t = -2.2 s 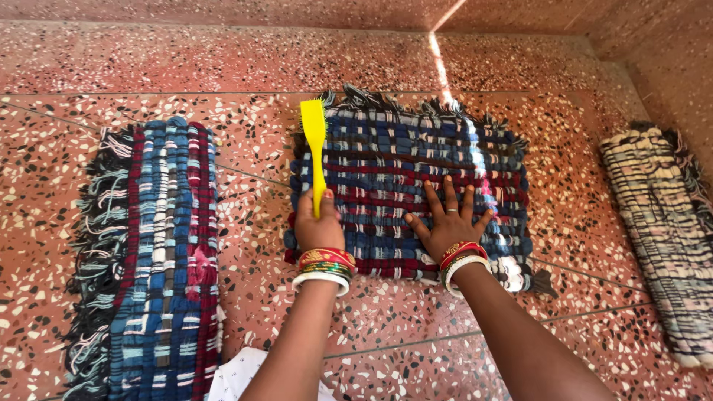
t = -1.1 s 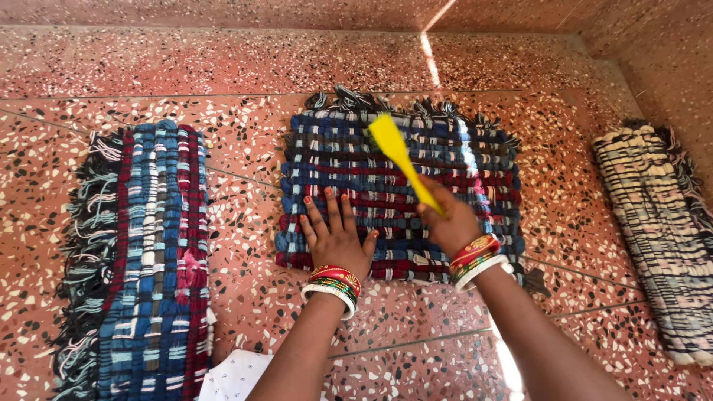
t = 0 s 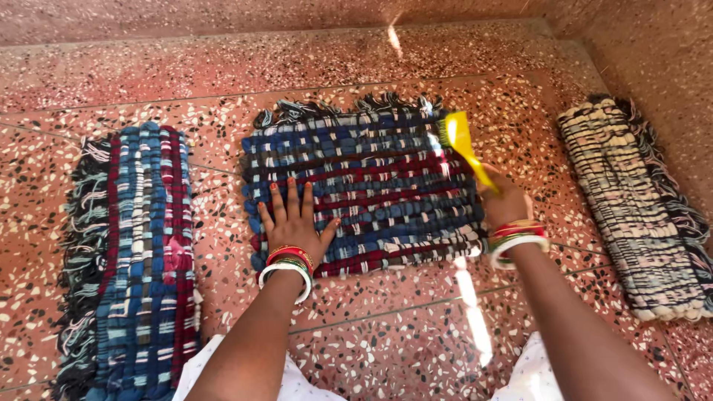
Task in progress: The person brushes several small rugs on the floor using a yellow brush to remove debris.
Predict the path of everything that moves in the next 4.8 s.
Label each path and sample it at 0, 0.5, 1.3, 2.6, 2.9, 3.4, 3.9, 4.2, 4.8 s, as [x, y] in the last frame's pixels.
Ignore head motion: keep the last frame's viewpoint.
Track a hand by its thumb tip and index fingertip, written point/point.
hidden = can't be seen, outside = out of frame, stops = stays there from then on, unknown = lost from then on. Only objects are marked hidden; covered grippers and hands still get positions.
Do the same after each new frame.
yellow brush: [470, 156] [420, 182] [499, 190] [487, 195] [403, 215] [395, 219] [488, 226] [421, 247] [377, 249]
left hand: [336, 220]/[305, 183] [338, 219]/[306, 184] [338, 216]/[304, 182] [336, 205]/[302, 173] [336, 197]/[303, 166] [331, 199]/[321, 171] [313, 275]/[312, 231] [315, 269]/[315, 225] [314, 243]/[302, 212]
right hand: [479, 185]/[482, 168] [432, 221]/[436, 197] [499, 225]/[507, 201] [492, 237]/[497, 215] [425, 265]/[427, 238] [419, 277]/[419, 245] [497, 268]/[503, 239] [444, 297]/[444, 267] [401, 299]/[398, 268]

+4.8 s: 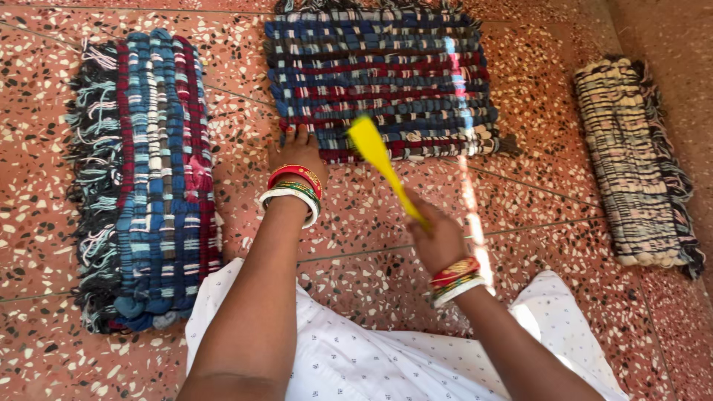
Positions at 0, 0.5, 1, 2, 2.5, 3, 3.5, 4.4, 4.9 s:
yellow brush: [388, 173] [341, 161] [457, 131] [462, 139] [492, 124] [423, 109] [346, 91] [344, 107] [394, 77]
left hand: [321, 165]/[309, 133] [295, 101]/[269, 89] [338, 147]/[308, 109] [348, 142]/[315, 109] [355, 148]/[304, 102] [352, 143]/[303, 103] [349, 141]/[302, 100] [342, 138]/[299, 97] [345, 135]/[301, 95]
right hand: [408, 223]/[408, 193] [365, 216]/[364, 185] [457, 177]/[466, 151] [461, 193]/[471, 166] [492, 170]/[503, 145] [437, 155]/[445, 132] [363, 138]/[365, 104] [374, 159]/[379, 126] [398, 134]/[411, 105]

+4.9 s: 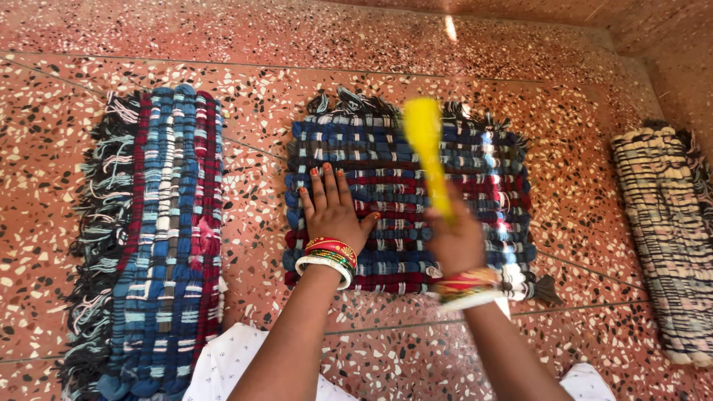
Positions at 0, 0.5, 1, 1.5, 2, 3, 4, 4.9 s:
yellow brush: [430, 159] [518, 181] [356, 160] [333, 144] [325, 140] [346, 138] [382, 151] [389, 145]
left hand: [376, 212]/[335, 170] [386, 207]/[361, 177] [379, 191]/[386, 187] [339, 172]/[345, 178] [336, 174]/[341, 179] [356, 178]/[361, 182] [384, 195]/[387, 199] [397, 188]/[399, 176]
right hand: [430, 216]/[446, 188] [507, 218]/[523, 196] [405, 243]/[422, 205] [414, 227]/[425, 189] [424, 215]/[440, 182] [431, 213]/[446, 186] [417, 226]/[436, 188] [420, 216]/[427, 192]

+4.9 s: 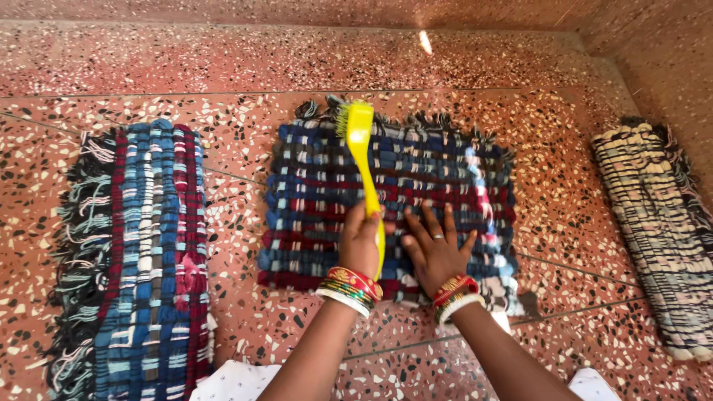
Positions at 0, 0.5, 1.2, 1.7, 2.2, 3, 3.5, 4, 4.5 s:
yellow brush: [364, 170] [500, 201] [510, 184] [526, 209] [463, 227] [535, 241] [532, 250] [471, 267] [397, 307]
left hand: [376, 213]/[378, 200] [366, 229]/[346, 192] [365, 265]/[333, 230] [369, 271]/[364, 233] [364, 264]/[350, 225] [366, 258]/[343, 220] [364, 247]/[342, 211] [355, 289]/[335, 247] [354, 325]/[333, 278]
right hand: [405, 238]/[409, 212] [506, 241]/[517, 222] [511, 219]/[513, 199] [526, 246]/[532, 226] [481, 270]/[482, 251] [540, 285]/[548, 261] [541, 292]/[545, 268] [495, 319]/[495, 291] [434, 370]/[430, 337]

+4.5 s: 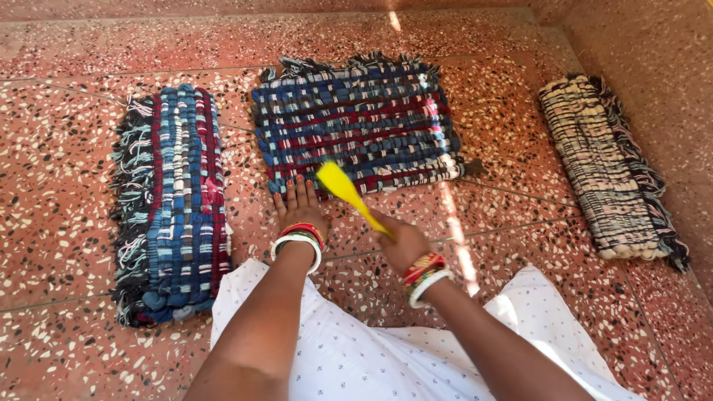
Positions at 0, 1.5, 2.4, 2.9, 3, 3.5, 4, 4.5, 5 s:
yellow brush: [354, 198] [461, 135] [487, 152] [396, 178] [424, 170] [396, 176] [358, 201] [366, 183] [414, 161]
left hand: [325, 217]/[306, 184] [391, 211]/[374, 170] [431, 212]/[406, 162] [341, 205]/[325, 168] [328, 206]/[313, 170] [312, 216]/[297, 186] [325, 215]/[302, 201] [355, 212]/[326, 184] [352, 234]/[326, 201]
right hand: [383, 240]/[381, 221] [478, 162]/[473, 141] [512, 189]/[503, 159] [418, 210]/[411, 182] [445, 203]/[441, 175] [419, 212]/[416, 186] [388, 238]/[380, 210] [396, 226]/[391, 201] [423, 200]/[426, 173]

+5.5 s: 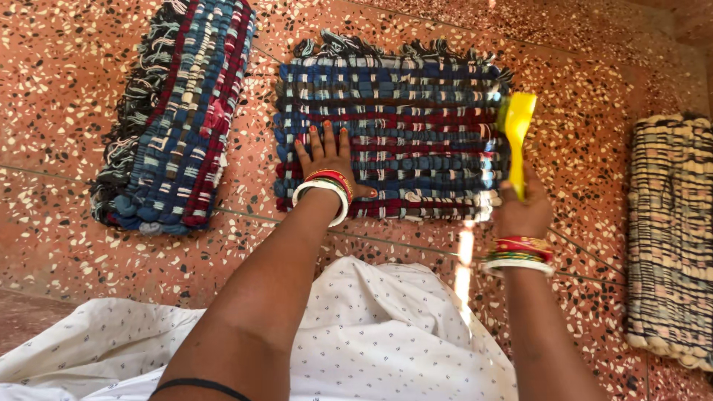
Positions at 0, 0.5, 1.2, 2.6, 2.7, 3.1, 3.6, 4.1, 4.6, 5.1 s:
yellow brush: [517, 145] [509, 139] [484, 102] [459, 130] [410, 153] [496, 165] [421, 169] [510, 157] [533, 169] [492, 172]
left hand: [373, 197]/[340, 127] [376, 194]/[340, 127] [381, 197]/[344, 130] [384, 185]/[355, 132] [376, 180]/[355, 139] [369, 190]/[348, 149] [375, 178]/[353, 138] [376, 173]/[353, 133] [374, 164]/[349, 126] [361, 183]/[351, 144]
right hand: [502, 184]/[518, 160] [503, 181]/[516, 159] [472, 136]/[483, 116] [465, 171]/[484, 146] [433, 192]/[441, 164] [511, 204]/[518, 180] [442, 220]/[444, 191] [510, 202]/[520, 179] [531, 207]/[544, 186] [496, 209]/[511, 187]

